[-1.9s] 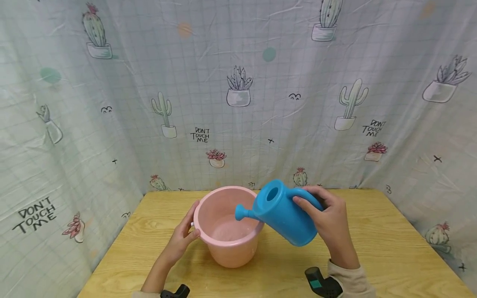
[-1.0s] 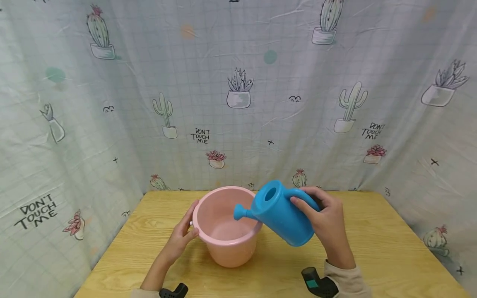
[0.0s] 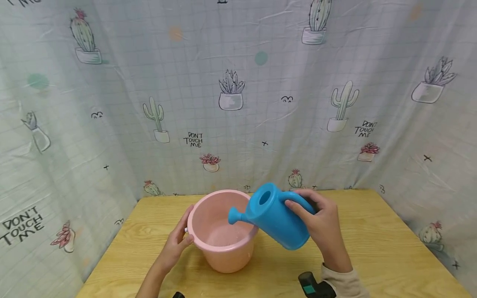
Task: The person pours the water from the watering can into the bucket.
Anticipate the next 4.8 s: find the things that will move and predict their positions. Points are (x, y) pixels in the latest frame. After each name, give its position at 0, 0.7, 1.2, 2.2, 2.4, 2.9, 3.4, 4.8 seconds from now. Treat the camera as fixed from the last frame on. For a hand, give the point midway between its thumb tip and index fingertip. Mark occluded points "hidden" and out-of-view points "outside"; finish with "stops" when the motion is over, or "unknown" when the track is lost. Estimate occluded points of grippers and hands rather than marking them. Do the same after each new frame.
right hand: (287, 197) (285, 196) (283, 194) (280, 191) (279, 191) (277, 191) stops

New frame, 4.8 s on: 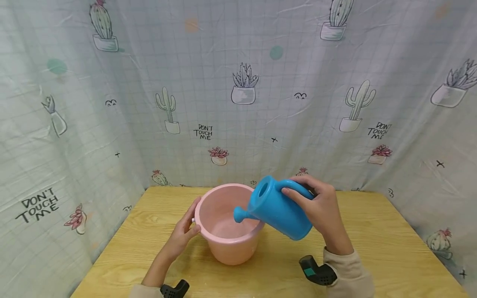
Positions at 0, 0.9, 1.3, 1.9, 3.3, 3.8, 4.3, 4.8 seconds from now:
blue watering can: (281, 208) (281, 208) (281, 208) (279, 207) (278, 208) (280, 210) (284, 215) (285, 217)
right hand: (285, 187) (286, 187) (286, 186) (283, 184) (278, 186) (283, 191) (290, 201) (297, 207)

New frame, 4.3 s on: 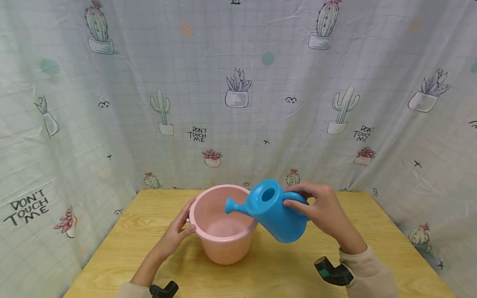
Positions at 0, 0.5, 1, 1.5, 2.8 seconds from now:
blue watering can: (277, 211) (278, 212) (283, 216) (286, 218) hidden
right hand: (283, 198) (289, 203) (298, 208) (304, 211) unknown

